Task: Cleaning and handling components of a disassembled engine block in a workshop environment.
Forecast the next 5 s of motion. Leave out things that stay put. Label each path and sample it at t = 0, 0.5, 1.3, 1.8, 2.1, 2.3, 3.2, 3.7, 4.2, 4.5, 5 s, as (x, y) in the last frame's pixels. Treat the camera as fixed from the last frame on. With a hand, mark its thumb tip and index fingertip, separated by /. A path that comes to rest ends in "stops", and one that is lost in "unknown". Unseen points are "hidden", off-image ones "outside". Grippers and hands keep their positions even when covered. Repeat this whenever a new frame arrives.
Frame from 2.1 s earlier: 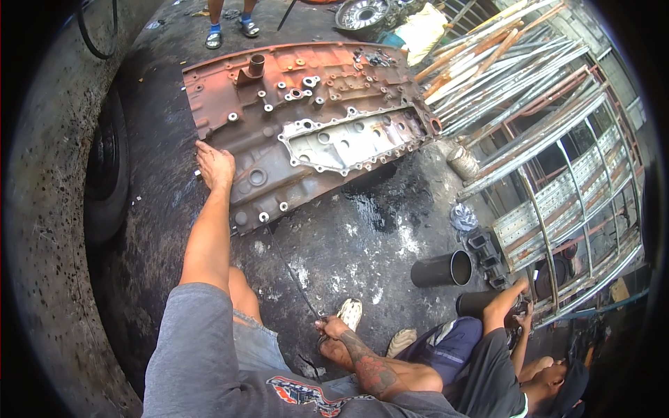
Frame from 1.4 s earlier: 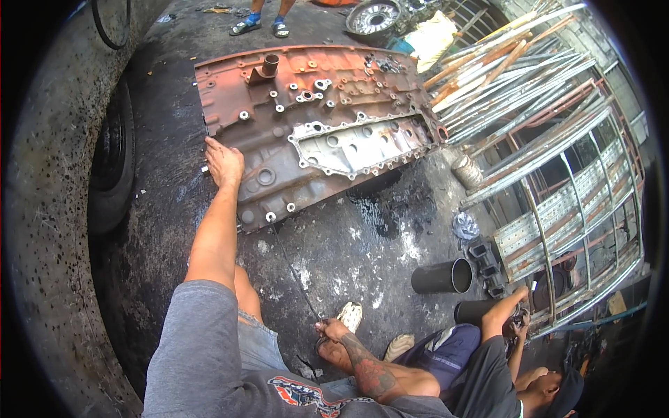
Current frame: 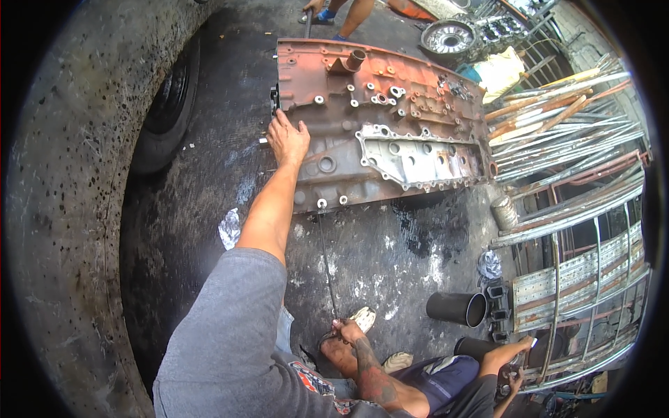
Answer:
dark steel cylinder liner: hidden (322, 213) (322, 227) (324, 245) (325, 260) (330, 265) (353, 277) (348, 289) (348, 289) (348, 289) (330, 290)
puller disc with twisted black cord: (327, 270) (324, 279) (331, 295) (343, 330) (358, 346) (381, 339) (403, 295) (399, 305) (347, 291) (368, 274) (368, 274)
right hand: (334, 318)/(333, 323) (329, 326)/(329, 333) (342, 346)/(341, 355) (354, 377)/(355, 388) (377, 391)/(377, 401) (422, 371)/(413, 382) (488, 294)/(461, 313) (473, 316)/(451, 329) (417, 311)/(403, 324) (366, 305)/(370, 320) (351, 292)/(357, 303)

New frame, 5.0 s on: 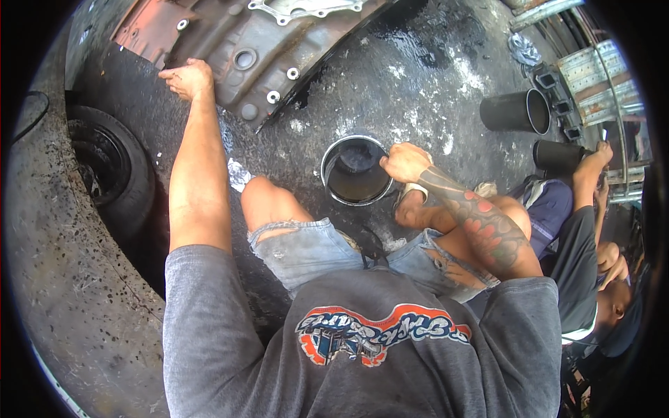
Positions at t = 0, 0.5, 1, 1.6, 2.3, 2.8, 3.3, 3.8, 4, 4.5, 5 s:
dark steel cylinder liner: (358, 170) (451, 108) (573, 27) (552, 79) (543, 108) stops
puller disc with twisted black cord: (353, 161) (353, 161) (353, 161) (353, 161) (353, 161) (430, 95) (452, 71) (510, 59) (519, 66) stops
left hand: (191, 62)/(163, 79) (189, 62)/(165, 78) (188, 62)/(167, 77) (170, 76)/(146, 97) (178, 75)/(151, 101) (176, 74)/(155, 98) (175, 77)/(155, 101) (175, 75)/(156, 97) (174, 76)/(157, 97) (176, 126)/(166, 133) (252, 147)/(226, 165)
right hand: (381, 158)/(397, 164) (492, 112)/(499, 126) unknown

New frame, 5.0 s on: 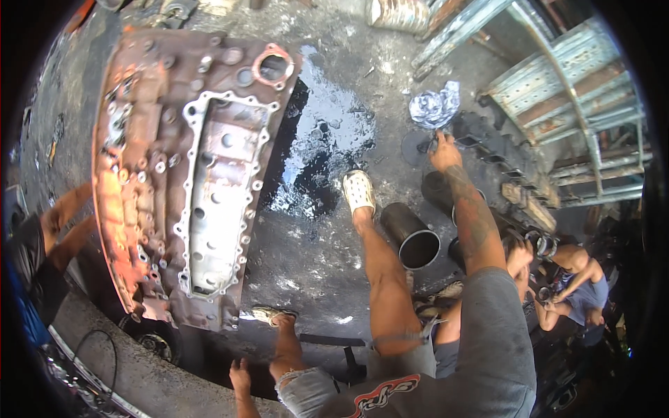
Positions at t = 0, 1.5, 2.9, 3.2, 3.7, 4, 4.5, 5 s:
stained blue-white rag: (434, 106) outside outside outside outside outside outside outside
left hand: (244, 361)/(238, 360) outside outside outside outside outside outside outside
right hand: (431, 151)/(438, 131) outside outside outside outside outside outside outside

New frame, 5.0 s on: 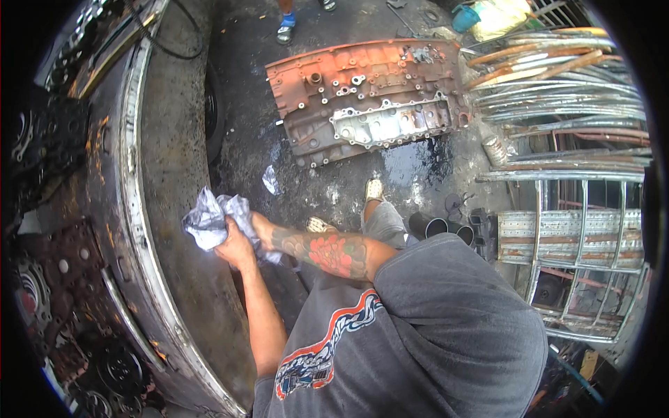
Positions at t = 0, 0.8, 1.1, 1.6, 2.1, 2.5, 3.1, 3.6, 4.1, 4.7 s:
stained blue-white rag: (222, 220) (283, 254) (282, 250) (281, 250) (270, 247) stops
bunch of small metal oil jets and bolts: hidden (439, 54) (439, 54) (439, 57) (418, 69) (391, 91) (393, 87) (397, 79) stops
small metal oil jet with bent tube: hidden (405, 51) (405, 51) (405, 51) (405, 51) (405, 51) (405, 51) (405, 51) (417, 45) hidden
left hand: (228, 219)/(221, 222) (322, 186)/(312, 177) (338, 169)/(331, 164) (339, 167)/(332, 167) (394, 72)/(401, 80) (386, 87)/(391, 91) (385, 82)/(394, 89) (391, 77)/(398, 82) (386, 81)/(394, 87) (380, 75)/(392, 81)
right hand: (235, 214)/(229, 222) (430, 75)/(440, 70) (443, 63)/(448, 56) (441, 62)/(443, 60) (420, 76)/(422, 77) (416, 65)/(426, 56) (413, 63)/(416, 60) (407, 55)/(412, 51) (412, 47)/(415, 45) (425, 46)/(435, 47)

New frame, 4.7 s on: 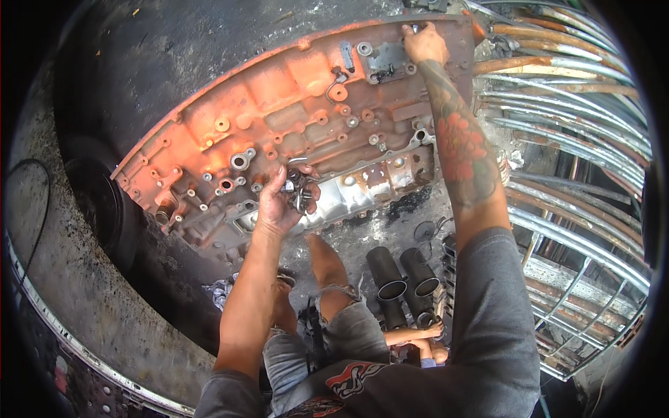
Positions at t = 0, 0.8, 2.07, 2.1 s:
bunch of small metal oil jets and bolts: (298, 190) (279, 188) (278, 370) (281, 374)
small metal oil jet with bent tube: (338, 77) (343, 74) (240, 339) (244, 336)
left hand: (275, 167)/(304, 171) (261, 170)/(290, 163) (273, 359)/(270, 353) (277, 363)/(274, 357)
right hand: (403, 27)/(427, 27) (329, 82)/(347, 65) (247, 345)/(238, 339) (249, 342)/(240, 336)

